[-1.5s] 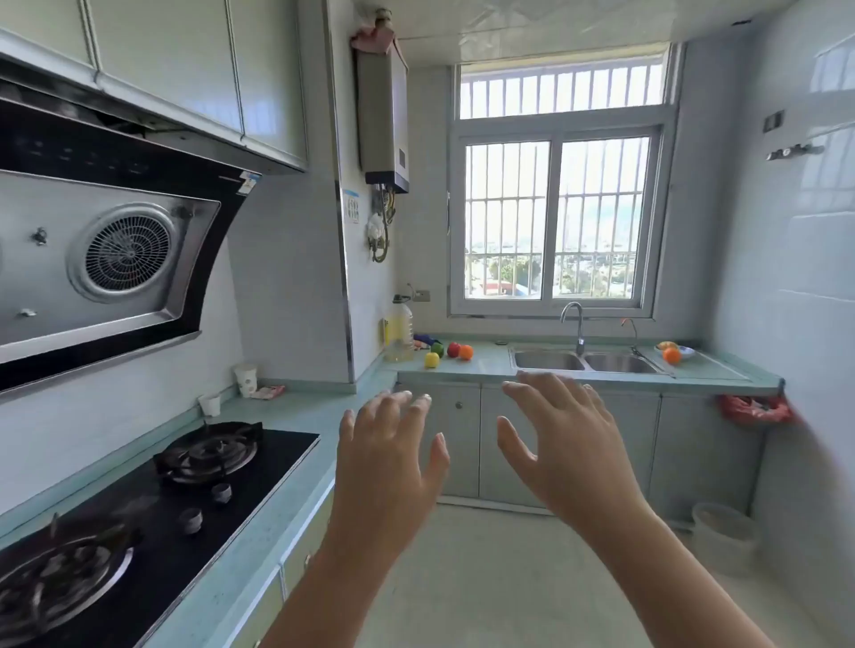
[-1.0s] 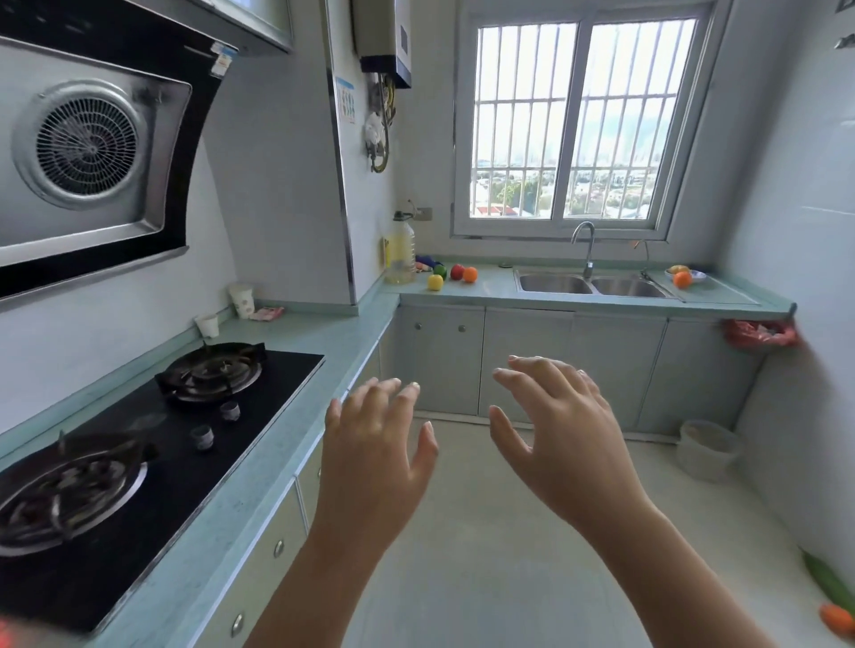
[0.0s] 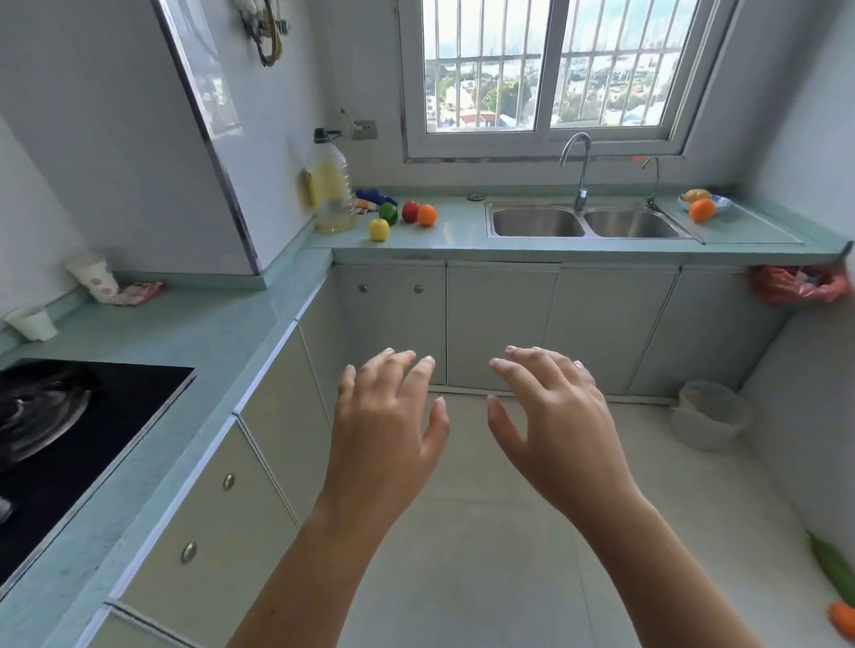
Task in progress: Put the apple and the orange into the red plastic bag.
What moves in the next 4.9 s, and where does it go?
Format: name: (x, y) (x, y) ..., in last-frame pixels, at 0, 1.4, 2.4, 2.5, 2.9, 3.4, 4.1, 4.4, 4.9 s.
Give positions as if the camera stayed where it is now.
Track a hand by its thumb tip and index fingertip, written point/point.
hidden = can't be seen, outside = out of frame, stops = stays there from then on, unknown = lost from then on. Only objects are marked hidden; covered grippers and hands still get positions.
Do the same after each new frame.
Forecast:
yellow apple: (379, 230) (379, 230) (379, 230) (380, 228) (379, 236) (382, 227) (388, 216) (381, 223) (379, 284)
orange: (426, 215) (426, 215) (426, 215) (426, 215) (425, 214) (420, 209) (402, 189) (389, 191) (371, 239)
left hand: (436, 397)/(425, 367) (399, 206)/(395, 205) (389, 213)/(382, 217) (390, 217)/(381, 220) (391, 226)/(377, 220) (394, 218)/(379, 211) (400, 204)/(382, 197) (393, 208)/(373, 202) (388, 257)/(370, 264)
right hand: (496, 395)/(499, 368) (423, 192)/(425, 192) (424, 209)/(423, 202) (424, 209)/(424, 200) (419, 215)/(421, 205) (415, 212)/(415, 200) (405, 195)/(393, 182) (395, 197)/(377, 185) (384, 249)/(356, 232)

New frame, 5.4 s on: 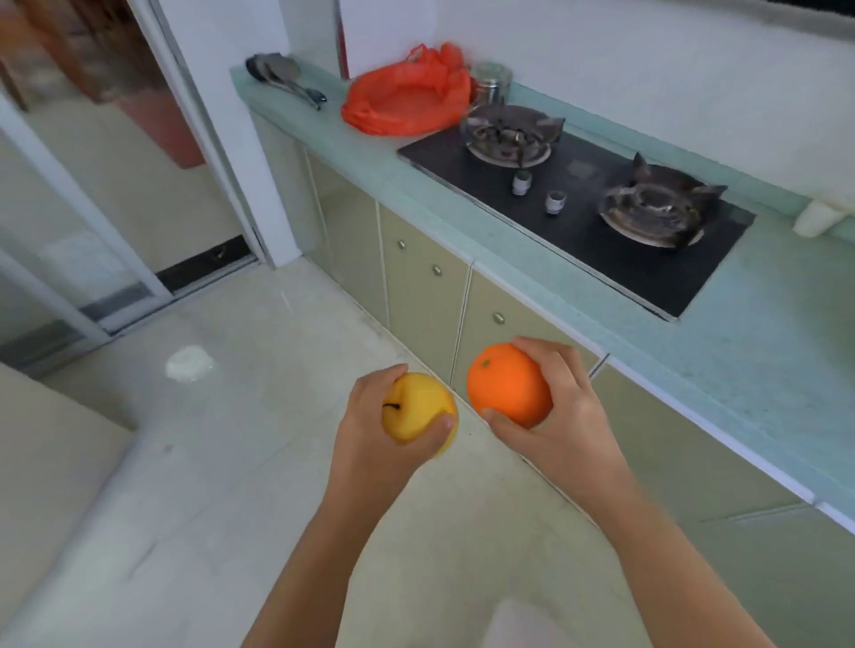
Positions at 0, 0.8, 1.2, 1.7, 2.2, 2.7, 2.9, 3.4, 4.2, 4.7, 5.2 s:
yellow apple: (418, 410) (392, 165) (337, 140) (275, 88) (305, 56) (353, 48) (371, 53) (414, 70) (430, 89) (427, 78) (426, 79)
orange: (509, 385) (443, 140) (381, 113) (312, 66) (332, 33) (388, 49) (401, 53) (431, 73) (447, 91) stops
left hand: (448, 422)/(413, 368) (413, 157)/(380, 130) (351, 133)/(324, 109) (286, 78)/(261, 60) (312, 45)/(298, 32) (356, 36)/(357, 26) (375, 42)/(377, 31) (415, 63)/(419, 51) (434, 84)/(436, 71) (424, 69)/(430, 64) (401, 50)/(409, 51)
right hand: (485, 415)/(506, 340) (425, 154)/(441, 110) (368, 119)/(380, 92) (301, 75)/(308, 42) (321, 37)/(335, 15) (375, 49)/(395, 30) (387, 50)/(410, 35) (419, 66)/(443, 58) (434, 82)/(459, 77) (434, 78)/(454, 71) (416, 62)/(431, 57)

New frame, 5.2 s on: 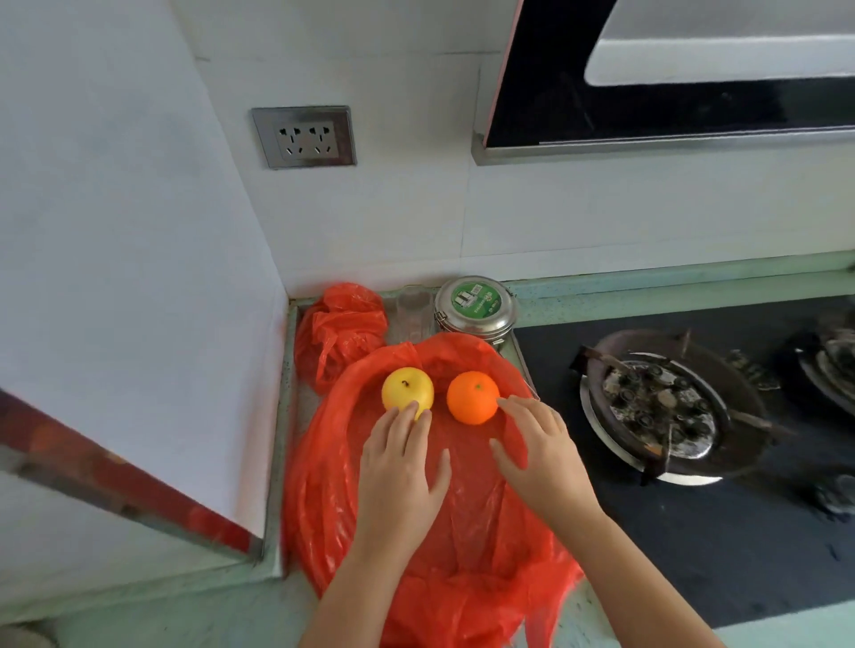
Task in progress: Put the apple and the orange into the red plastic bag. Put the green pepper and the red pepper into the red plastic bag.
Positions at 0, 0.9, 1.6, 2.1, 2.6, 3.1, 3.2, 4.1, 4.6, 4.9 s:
left hand: (442, 448)/(425, 418) outside/(798, 593) outside outside outside unknown
right hand: (491, 440)/(498, 402) outside unknown

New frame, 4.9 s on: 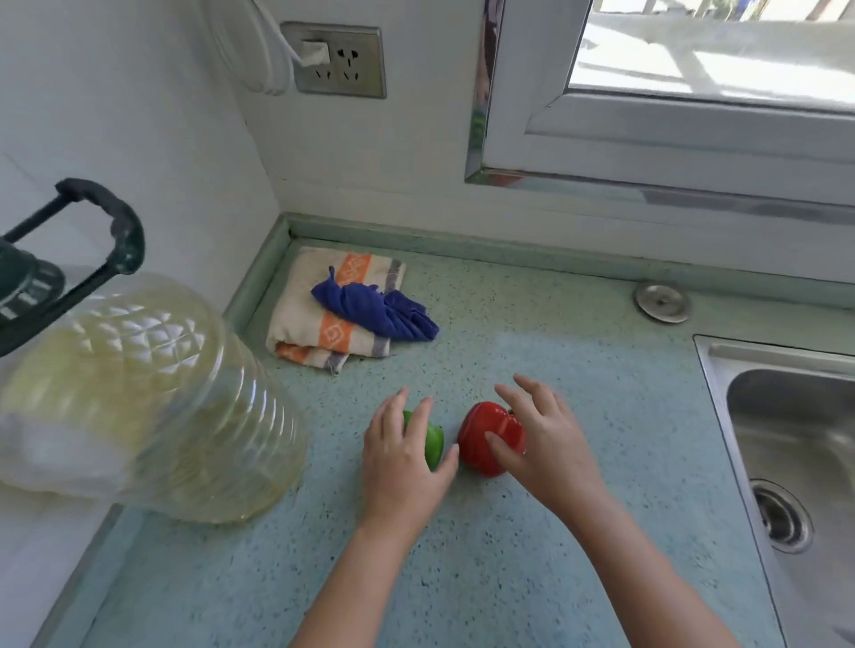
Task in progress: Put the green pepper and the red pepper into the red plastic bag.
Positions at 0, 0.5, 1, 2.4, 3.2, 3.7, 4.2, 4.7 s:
green bell pepper: (418, 442) (420, 442) (410, 438) (455, 508) outside hidden hidden hidden
red bell pepper: (490, 438) (484, 437) (477, 439) (566, 469) outside hidden hidden hidden
left hand: (452, 449)/(425, 403) (447, 457)/(422, 410) (435, 451)/(405, 405) (493, 509)/(405, 434) outside unknown
right hand: (490, 440)/(498, 394) (472, 428)/(481, 386) (452, 443)/(461, 396) (532, 494)/(552, 426) outside unknown

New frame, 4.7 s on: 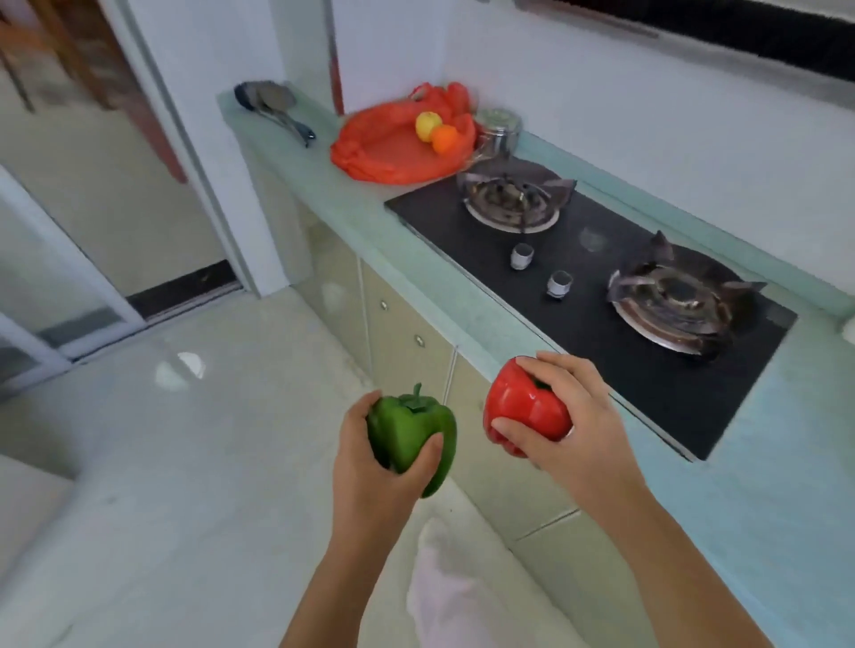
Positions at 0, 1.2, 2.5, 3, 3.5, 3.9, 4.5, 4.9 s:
green bell pepper: (413, 438) (197, 170) (352, 114) (394, 146) (404, 153) stops
red bell pepper: (526, 406) (291, 167) (405, 140) (419, 179) (423, 183) stops
left hand: (441, 439)/(387, 388) (200, 143)/(163, 121) (357, 91)/(354, 80) (400, 126)/(402, 118) (412, 131)/(413, 126) (412, 128)/(414, 120) stops
right hand: (492, 430)/(515, 368) (238, 133)/(245, 94) (374, 92)/(391, 77) (400, 126)/(421, 122) (410, 132)/(430, 131) (414, 124)/(434, 130) (412, 129)/(433, 130) (408, 132)/(428, 131)

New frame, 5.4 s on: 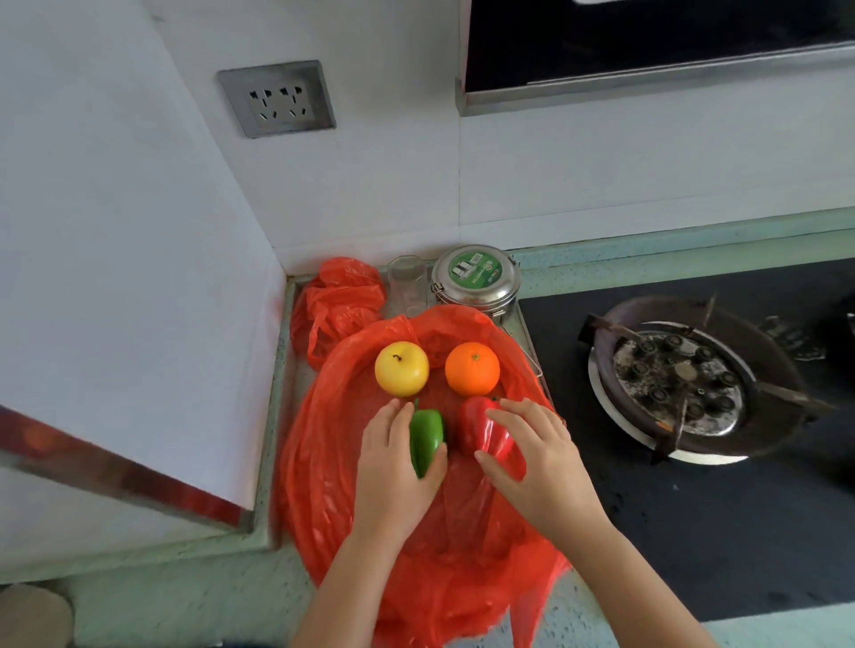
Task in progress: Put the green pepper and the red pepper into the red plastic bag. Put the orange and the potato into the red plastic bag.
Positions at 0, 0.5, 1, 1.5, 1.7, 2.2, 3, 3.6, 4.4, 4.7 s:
left hand: (442, 446)/(411, 408) (469, 550)/(454, 487) outside unknown
right hand: (478, 448)/(485, 414) (501, 545)/(514, 490) outside unknown

